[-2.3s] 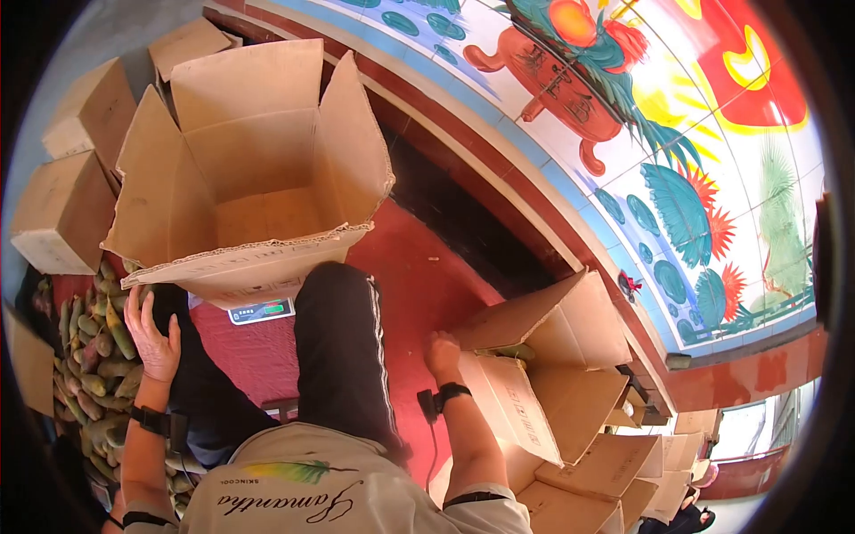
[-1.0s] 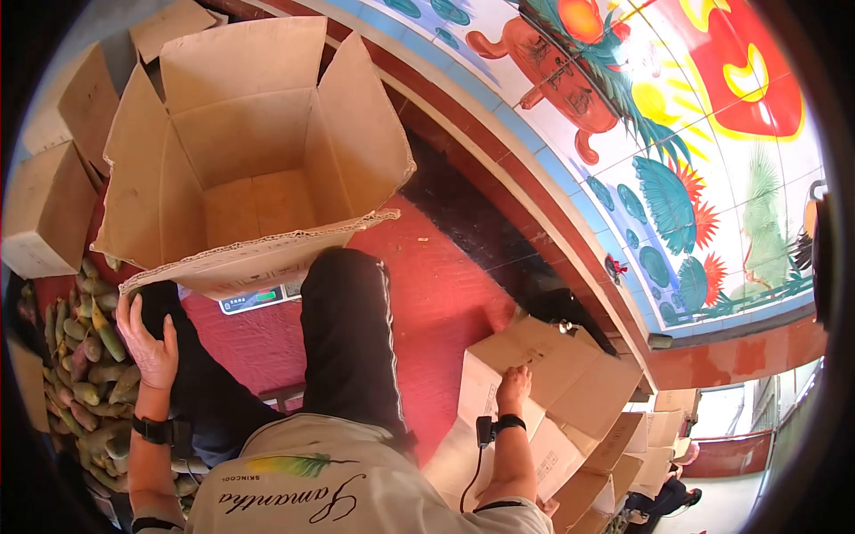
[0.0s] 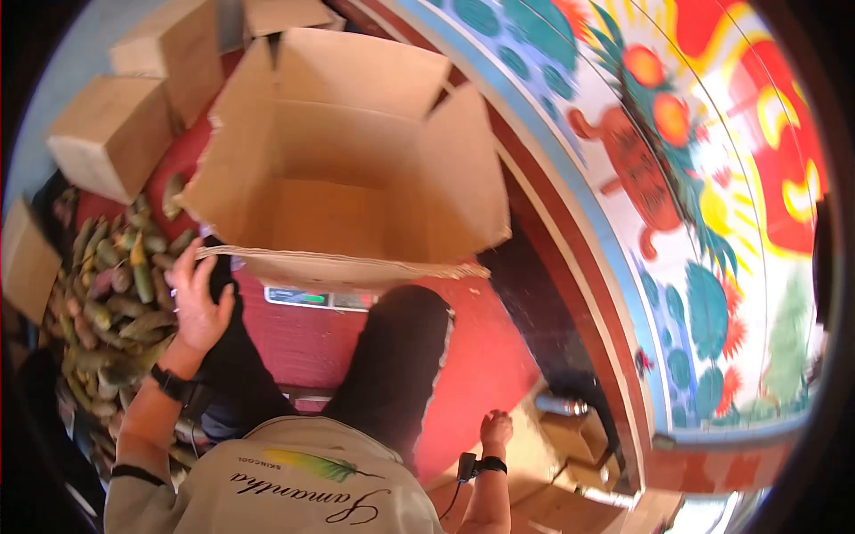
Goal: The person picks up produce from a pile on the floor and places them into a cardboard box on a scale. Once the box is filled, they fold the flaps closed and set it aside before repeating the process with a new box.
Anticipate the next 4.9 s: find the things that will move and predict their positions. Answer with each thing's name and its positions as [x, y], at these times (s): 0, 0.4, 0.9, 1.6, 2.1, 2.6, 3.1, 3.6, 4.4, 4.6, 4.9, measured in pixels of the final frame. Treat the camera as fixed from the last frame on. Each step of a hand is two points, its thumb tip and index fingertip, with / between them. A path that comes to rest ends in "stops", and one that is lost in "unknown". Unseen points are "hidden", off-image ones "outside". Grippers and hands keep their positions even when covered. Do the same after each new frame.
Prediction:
left hand: [220, 285]/[209, 254] [232, 291]/[222, 260] [250, 294]/[242, 256] [252, 290]/[243, 258] [144, 345]/[133, 332] [189, 411]/[182, 409] [156, 411]/[146, 398] [163, 403]/[156, 394] [193, 414]/[186, 407] [196, 420]/[188, 415] [181, 387]/[172, 398]
right hand: [487, 416]/[491, 414] [472, 276]/[471, 264] [442, 280]/[440, 266] [436, 271]/[435, 259] [437, 270]/[436, 259] [437, 268]/[440, 259] [435, 269]/[437, 270] [437, 272]/[437, 268] [436, 274]/[437, 264] [428, 274]/[432, 263] [427, 274]/[430, 265]

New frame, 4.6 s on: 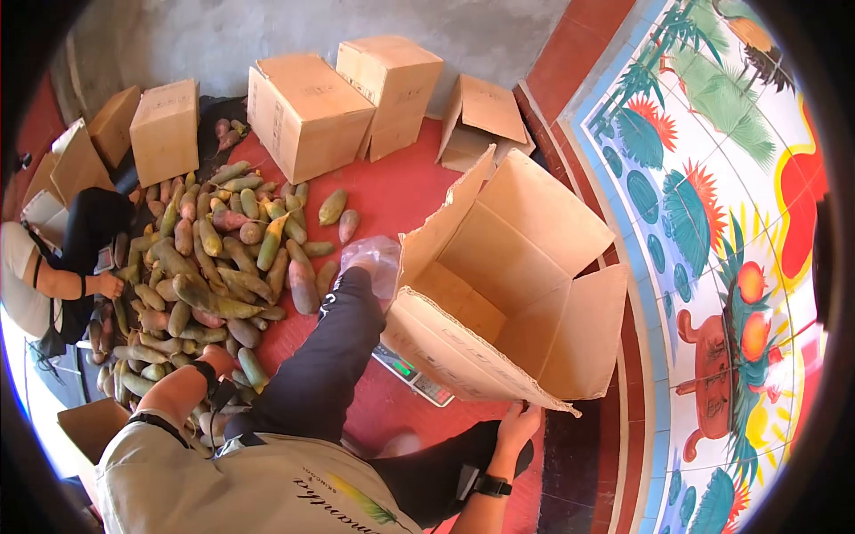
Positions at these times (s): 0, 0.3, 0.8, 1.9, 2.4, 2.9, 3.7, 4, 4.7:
large brownish-green radish: [208, 299] [212, 302] [306, 215] hidden hidden hidden hidden [481, 322] hidden
left hand: [230, 380]/[226, 371] [242, 350]/[226, 350] [252, 206]/[257, 242] [465, 299]/[437, 297] [472, 309]/[450, 301] [451, 338]/[448, 327] [450, 336]/[450, 321] [405, 305]/[427, 285] [252, 340]/[251, 335]

